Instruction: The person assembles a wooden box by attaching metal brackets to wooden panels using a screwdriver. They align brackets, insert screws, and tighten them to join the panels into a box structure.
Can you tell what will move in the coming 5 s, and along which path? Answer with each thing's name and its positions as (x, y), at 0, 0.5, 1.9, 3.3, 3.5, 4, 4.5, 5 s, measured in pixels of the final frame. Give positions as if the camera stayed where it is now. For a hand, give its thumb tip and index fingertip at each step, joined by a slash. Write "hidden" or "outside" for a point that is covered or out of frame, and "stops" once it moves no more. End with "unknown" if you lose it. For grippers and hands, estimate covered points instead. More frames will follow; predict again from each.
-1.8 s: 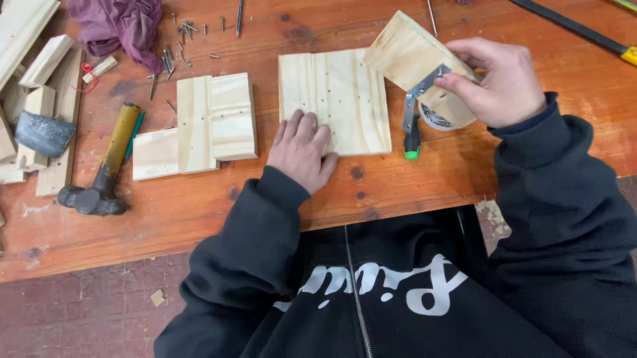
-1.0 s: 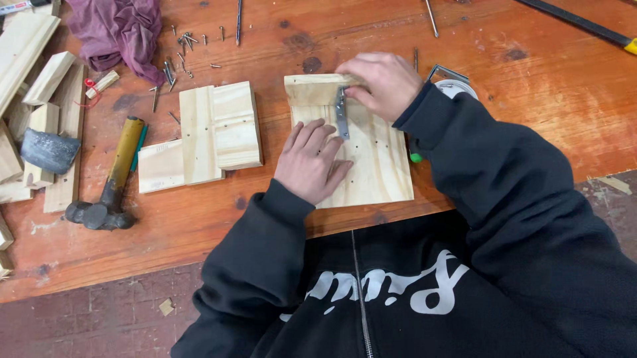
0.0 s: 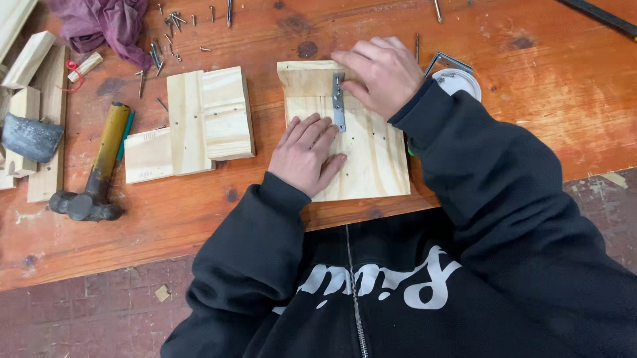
right hand: (343, 85)/(335, 54) (342, 82)/(336, 58) (345, 79)/(341, 58) (423, 63)/(427, 37) (449, 89)/(450, 81) (456, 109)/(452, 102) (456, 105)/(454, 104) (367, 118)/(365, 115)

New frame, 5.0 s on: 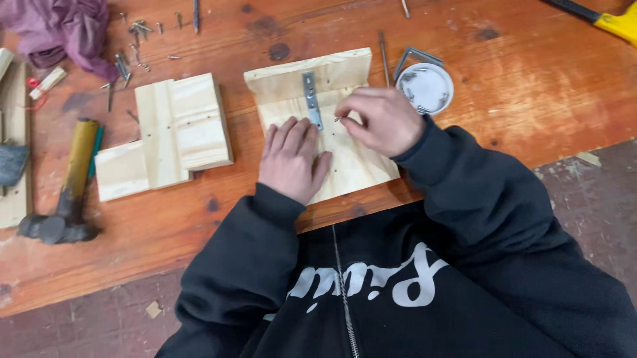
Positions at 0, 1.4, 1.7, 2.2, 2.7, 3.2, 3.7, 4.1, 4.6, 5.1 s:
green and black screwdriver: (386, 78) (392, 113) (409, 95) (405, 66) (345, 46) (332, 49) (323, 52) (324, 60) (322, 64) (328, 61)
small metal screw: (337, 119) (317, 127) stops
right hand: (342, 119)/(340, 116) (387, 141)/(396, 115) (419, 111)/(428, 95) (417, 57)/(446, 7) (342, 11)/outside (315, 22)/outside (309, 45)/outside (324, 56)/(332, 8) (319, 68)/(336, 15) (312, 63)/(342, 13)

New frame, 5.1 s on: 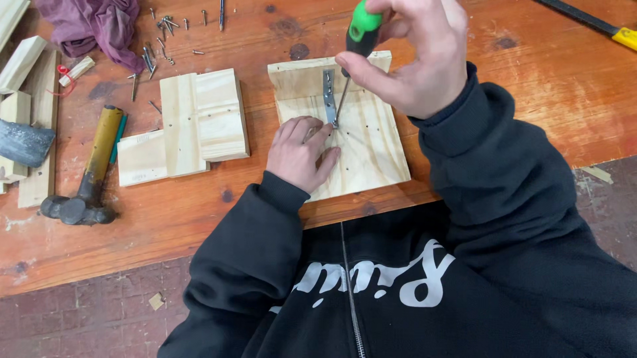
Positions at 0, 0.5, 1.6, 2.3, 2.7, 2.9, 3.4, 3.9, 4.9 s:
green and black screwdriver: (353, 56) (357, 63) (349, 65) (354, 54) (351, 62) (351, 54) (350, 63) (354, 56) (383, 50)
right hand: (338, 57)/(372, 9) (366, 64)/(379, 15) (353, 64)/(363, 18) (355, 59)/(372, 6) (355, 67)/(367, 19) (341, 56)/(367, 7) (349, 66)/(365, 20) (342, 62)/(372, 11) (366, 50)/outside

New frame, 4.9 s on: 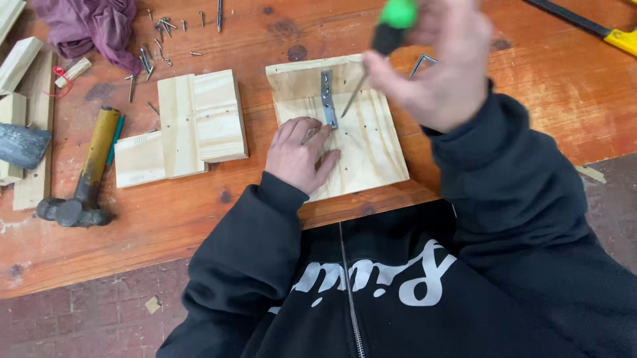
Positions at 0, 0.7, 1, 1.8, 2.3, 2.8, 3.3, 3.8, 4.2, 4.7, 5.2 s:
green and black screwdriver: (380, 50) (446, 118) (427, 130) (457, 110) (432, 76) (408, 64) (406, 62) (387, 65) (382, 54) (398, 52) (469, 97)
left hand: (336, 151)/(330, 129) (349, 159)/(330, 119) (347, 162)/(330, 123) (343, 159)/(326, 131) (348, 161)/(338, 129) (348, 161)/(337, 130) (348, 162)/(338, 130) (349, 162)/(339, 131) (349, 162)/(339, 131) (347, 160)/(337, 130) (338, 155)/(328, 122)
right hand: (363, 50)/outside (444, 125)/(479, 130) (426, 139)/(436, 127) (460, 115)/(471, 109) (416, 69)/(473, 29) (389, 44)/(433, 21) (386, 37)/(429, 14) (377, 49)/(399, 27) (368, 54)/(397, 12) (402, 38)/(423, 14) (478, 98)/(517, 92)

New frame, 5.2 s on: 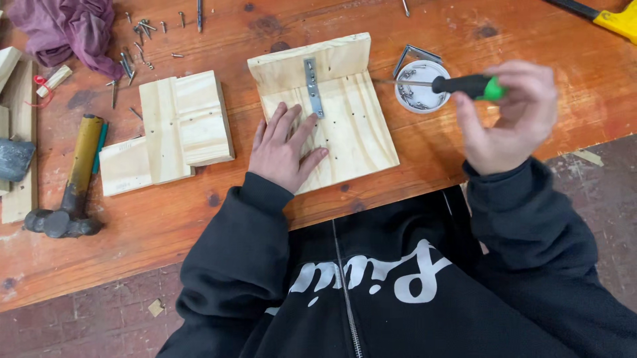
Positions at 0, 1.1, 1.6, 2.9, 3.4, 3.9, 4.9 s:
green and black screwdriver: (451, 86) (401, 121) (401, 121) (401, 121) (401, 121) (413, 101) (460, 21)
left hand: (325, 150)/(313, 118) (328, 150)/(316, 118) (328, 151)/(314, 120) (329, 153)/(313, 118) (328, 153)/(313, 118) (328, 152)/(313, 116) (315, 101)/(310, 96)
right hand: (461, 86)/(499, 78) (410, 89)/(418, 88) (413, 82)/(414, 79) (313, 91)/(319, 90) (317, 91)/(316, 93) (323, 95)/(334, 81) (479, 7)/outside

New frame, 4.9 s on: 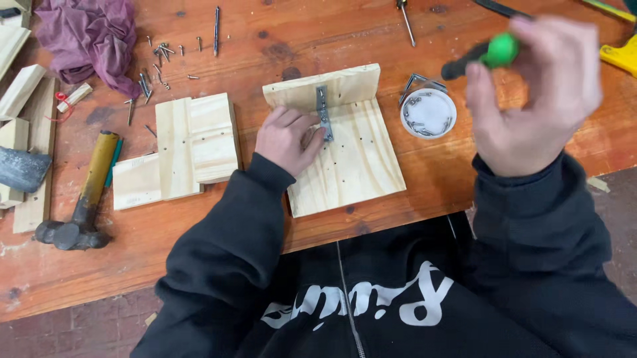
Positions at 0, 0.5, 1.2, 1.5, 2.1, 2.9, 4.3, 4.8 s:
green and black screwdriver: (463, 65) (351, 34) (343, 34) (340, 36) (331, 37) (327, 45) stops
left hand: (323, 128)/(319, 123) (318, 122)/(316, 121) (318, 126)/(317, 126) (318, 127)/(318, 125) (317, 133)/(313, 134) (311, 133)/(303, 125) stops
right hand: (480, 56)/(511, 25) (357, 4)/(365, 5) (353, 2)/outside (350, 7)/outside (330, 28)/outside (330, 37)/outside (320, 45)/outside (322, 33)/outside

